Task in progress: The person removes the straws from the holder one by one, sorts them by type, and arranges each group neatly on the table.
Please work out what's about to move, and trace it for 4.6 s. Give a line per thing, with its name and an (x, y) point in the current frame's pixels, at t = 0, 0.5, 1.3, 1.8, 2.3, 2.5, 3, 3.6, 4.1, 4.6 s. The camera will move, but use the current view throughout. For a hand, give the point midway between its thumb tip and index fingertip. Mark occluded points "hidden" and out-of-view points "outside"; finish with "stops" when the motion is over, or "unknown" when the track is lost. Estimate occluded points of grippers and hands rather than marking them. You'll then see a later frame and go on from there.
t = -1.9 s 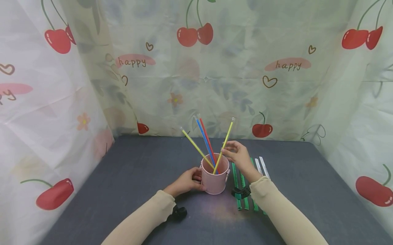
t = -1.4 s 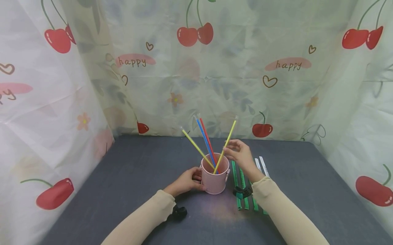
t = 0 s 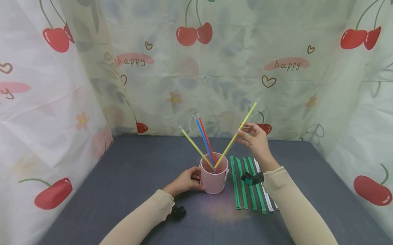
yellow wrapped straw: (235, 136) (246, 128) (261, 127) (262, 130) (264, 134) (264, 136) (267, 143) (272, 155) (276, 164) (277, 173)
right hand: (238, 128) (249, 122) (263, 118) (263, 122) (263, 123) (264, 124) (265, 129) (268, 140) (272, 151) (271, 159)

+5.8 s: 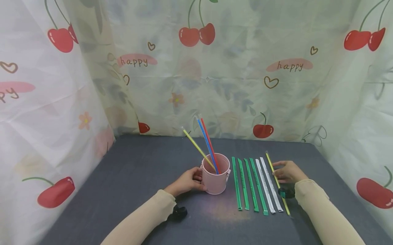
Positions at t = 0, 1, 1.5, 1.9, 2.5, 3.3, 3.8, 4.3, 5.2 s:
right hand: (271, 169) (270, 171) (270, 170) (270, 171) (270, 170) (260, 156) (248, 145) (234, 139) (204, 147)

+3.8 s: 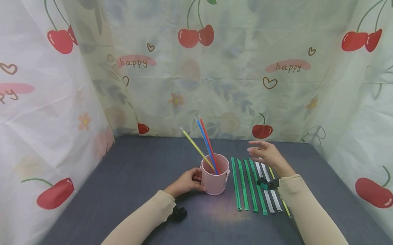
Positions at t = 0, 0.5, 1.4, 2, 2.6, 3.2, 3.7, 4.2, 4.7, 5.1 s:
yellow wrapped straw: (199, 150) (199, 150) (199, 150) (199, 150) (197, 152) (196, 155) (199, 152) (208, 143) (218, 136) (229, 129)
right hand: (247, 146) (233, 139) (204, 147) (201, 150) (199, 154) (199, 157) (201, 154) (207, 145) (217, 134) (226, 126)

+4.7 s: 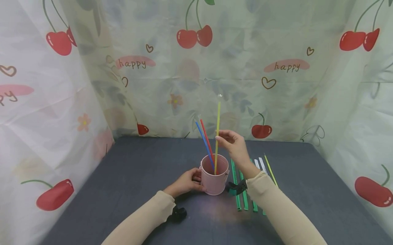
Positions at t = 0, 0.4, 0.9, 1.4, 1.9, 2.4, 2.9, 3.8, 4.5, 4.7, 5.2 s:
yellow wrapped straw: (217, 136) (228, 129) (246, 120) (256, 123) (260, 129) (265, 137) (269, 144) (275, 157) (279, 166) (280, 170) (282, 174)
right hand: (216, 134) (225, 127) (243, 119) (254, 120) (258, 124) (262, 128) (265, 133) (270, 143) (275, 154) (275, 157) (277, 163)

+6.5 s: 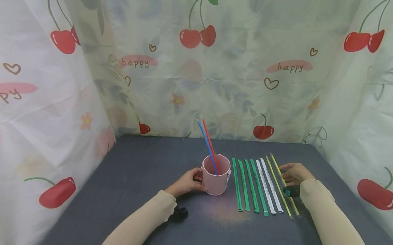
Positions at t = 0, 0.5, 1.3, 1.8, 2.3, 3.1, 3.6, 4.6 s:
yellow wrapped straw: (284, 183) (284, 183) (286, 184) (285, 184) (285, 184) (280, 172) stops
right hand: (279, 172) (278, 172) (277, 173) (278, 173) (278, 172) (277, 166) (260, 151) (227, 141)

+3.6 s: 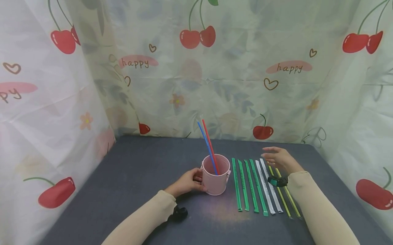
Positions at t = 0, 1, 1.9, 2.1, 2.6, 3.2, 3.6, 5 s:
red straw: (211, 146) (211, 146) (211, 146) (211, 146) (211, 145) (211, 146) (213, 145) (222, 139)
right hand: (260, 151) (227, 142) (212, 143) (211, 145) (210, 147) (211, 148) (213, 146) (221, 137)

